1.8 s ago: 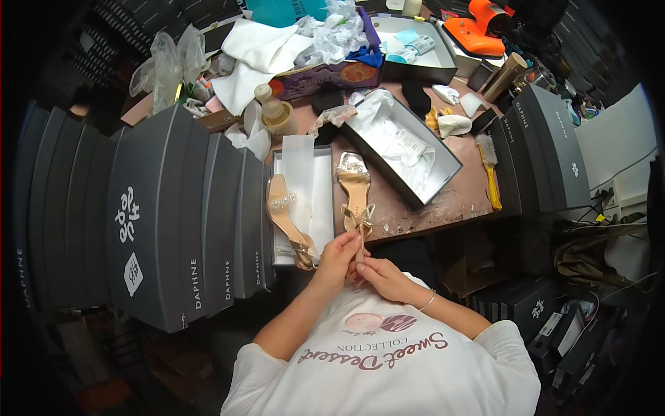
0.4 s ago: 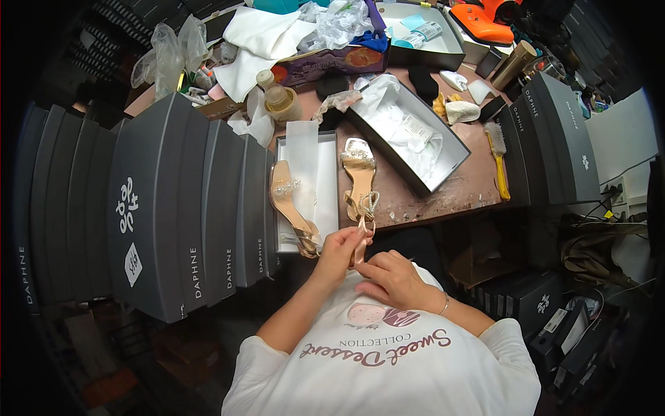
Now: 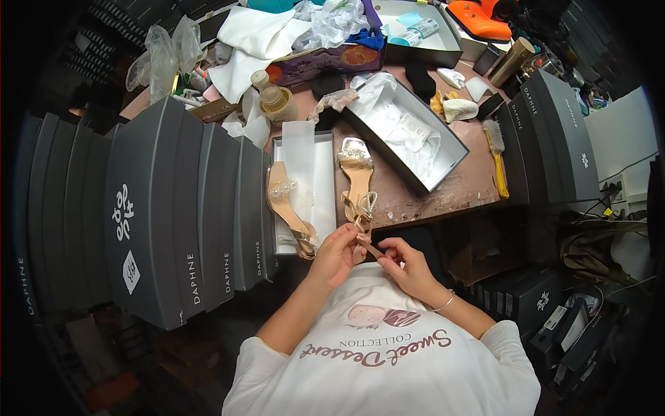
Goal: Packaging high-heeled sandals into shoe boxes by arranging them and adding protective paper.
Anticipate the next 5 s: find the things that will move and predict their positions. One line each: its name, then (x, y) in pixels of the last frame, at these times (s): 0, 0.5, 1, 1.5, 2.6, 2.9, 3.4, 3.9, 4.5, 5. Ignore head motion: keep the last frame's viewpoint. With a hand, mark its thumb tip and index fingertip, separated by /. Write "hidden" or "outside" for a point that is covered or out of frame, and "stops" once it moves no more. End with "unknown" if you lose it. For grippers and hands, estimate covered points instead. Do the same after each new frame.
left hand: (354, 229)/(360, 229) (361, 234)/(366, 241) (352, 233)/(354, 232) (355, 229)/(357, 229) (357, 236)/(368, 236) (361, 233)/(370, 230) (349, 231)/(351, 233) (358, 238)/(361, 237) (355, 234)/(357, 229) (351, 230)/(356, 231)
right hand: (380, 261)/(381, 251) (371, 253)/(370, 249) (363, 233)/(362, 229) (366, 236)/(365, 225) (389, 241)/(387, 235) (376, 257)/(371, 249) (375, 238)/(374, 231) (370, 234)/(367, 226) stops

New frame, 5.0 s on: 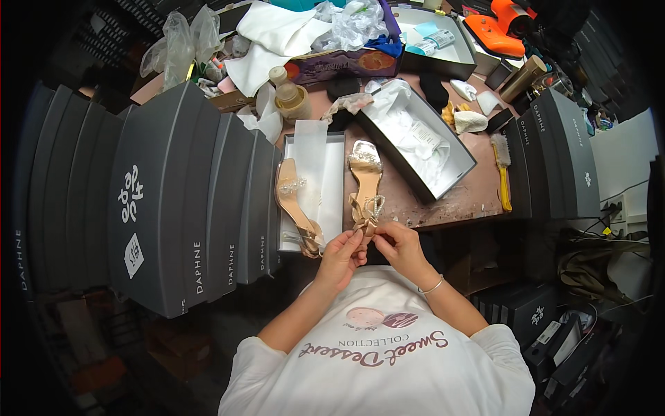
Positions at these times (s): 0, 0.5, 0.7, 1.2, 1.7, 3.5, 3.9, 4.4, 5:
gold high-heeled sandal with pearl straps and ribbon: (367, 184) (366, 185) (366, 184) (366, 184) (366, 182) (383, 178) stops
gold high-heeled sandal with pearl straps and ribbon: (294, 207) (294, 207) (294, 207) (294, 207) (294, 207) (317, 205) (310, 207) stops
left hand: (357, 232)/(362, 234) (361, 235)/(366, 235) (360, 234)/(363, 231) (364, 237)/(368, 234) (365, 234)/(370, 229) (309, 213)/(310, 202) (294, 225)/(292, 221) (332, 257)/(314, 252) (306, 255)/(313, 243)
right hand: (375, 239)/(373, 230) (373, 232)/(370, 232) (377, 233)/(374, 233) (376, 229)/(369, 230) (376, 237)/(377, 229) (361, 253)/(355, 233) (362, 233)/(358, 222) (339, 262)/(338, 249) (338, 249)/(336, 240)

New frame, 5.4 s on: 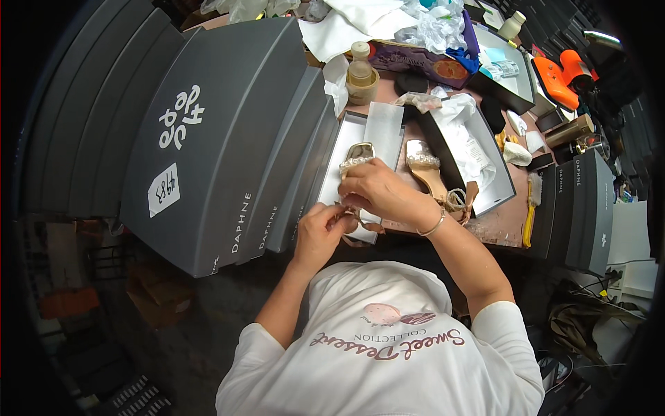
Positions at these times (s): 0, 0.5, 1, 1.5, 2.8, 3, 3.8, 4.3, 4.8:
left hand: (349, 218)/(345, 209) (363, 203)/(363, 200) (337, 241)/(346, 241) (332, 245)/(341, 249) (365, 242)/(371, 238) (376, 249)/(377, 238) (375, 220)/(382, 207) (363, 223)/(363, 226) (375, 229)/(371, 218)
right hand: (351, 203)/(349, 195) (372, 211)/(376, 208) (371, 259)/(368, 251) (355, 266)/(359, 270) (396, 257)/(393, 255) (396, 256)/(392, 256) (391, 219)/(387, 218) (387, 213)/(385, 207) (381, 221)/(376, 218)

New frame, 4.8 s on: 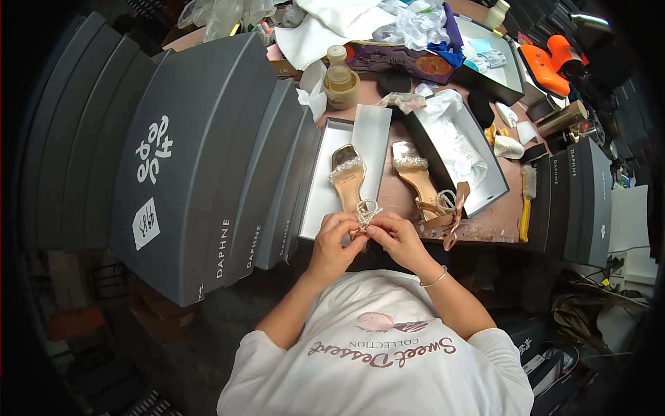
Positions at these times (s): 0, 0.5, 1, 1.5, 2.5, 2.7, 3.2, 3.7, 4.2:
left hand: (364, 238)/(359, 226) (363, 239)/(359, 232) (360, 228)/(362, 226) (365, 234)/(360, 231) (342, 229)/(348, 228) (345, 232)/(351, 227) (348, 241)/(346, 226) (341, 236)/(346, 231) (362, 241)/(353, 227)
right hand: (370, 229)/(365, 226) (363, 218)/(360, 221) (361, 209)/(355, 212) (363, 222)/(364, 227) (361, 220)/(364, 225) (362, 220)/(365, 223) (365, 218)/(365, 222) (363, 224)/(365, 225) (363, 223)/(361, 224)

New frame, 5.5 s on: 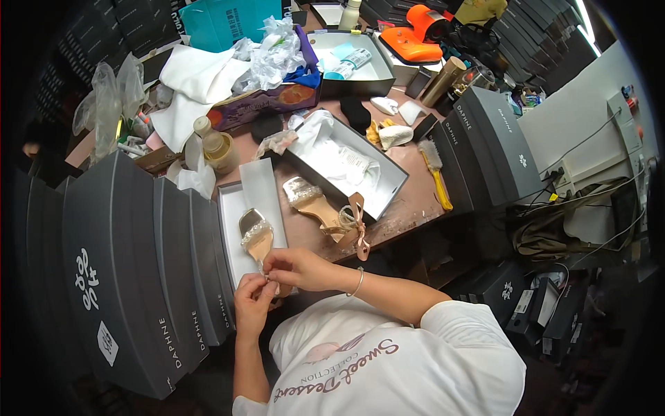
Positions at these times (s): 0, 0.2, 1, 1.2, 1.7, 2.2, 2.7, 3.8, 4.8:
left hand: (274, 285)/(269, 281) (278, 282)/(270, 282) (281, 277)/(276, 276) (275, 280)/(273, 276) (270, 282)/(273, 279) (273, 283)/(274, 280) (280, 289)/(272, 286) (289, 293)/(285, 289) (289, 292)/(286, 288)
right hand: (273, 278)/(270, 272) (275, 277)/(271, 272) (286, 278)/(284, 272) (282, 266)/(278, 257) (274, 276)/(276, 278) (280, 279)/(282, 283) (280, 280)/(279, 285) (292, 285)/(293, 286) (294, 289)/(296, 292)

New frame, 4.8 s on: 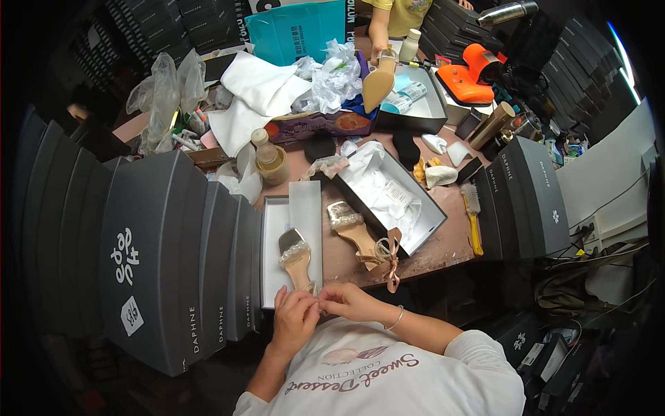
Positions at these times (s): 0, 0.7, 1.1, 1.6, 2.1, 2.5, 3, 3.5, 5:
right hand: (321, 305)/(322, 308) (321, 301)/(324, 307) (329, 298)/(327, 302) (331, 304)/(330, 307) (340, 299)/(338, 300) (320, 316)/(320, 305) (323, 313)/(323, 305) (324, 307)/(328, 306) (321, 301)/(320, 296)

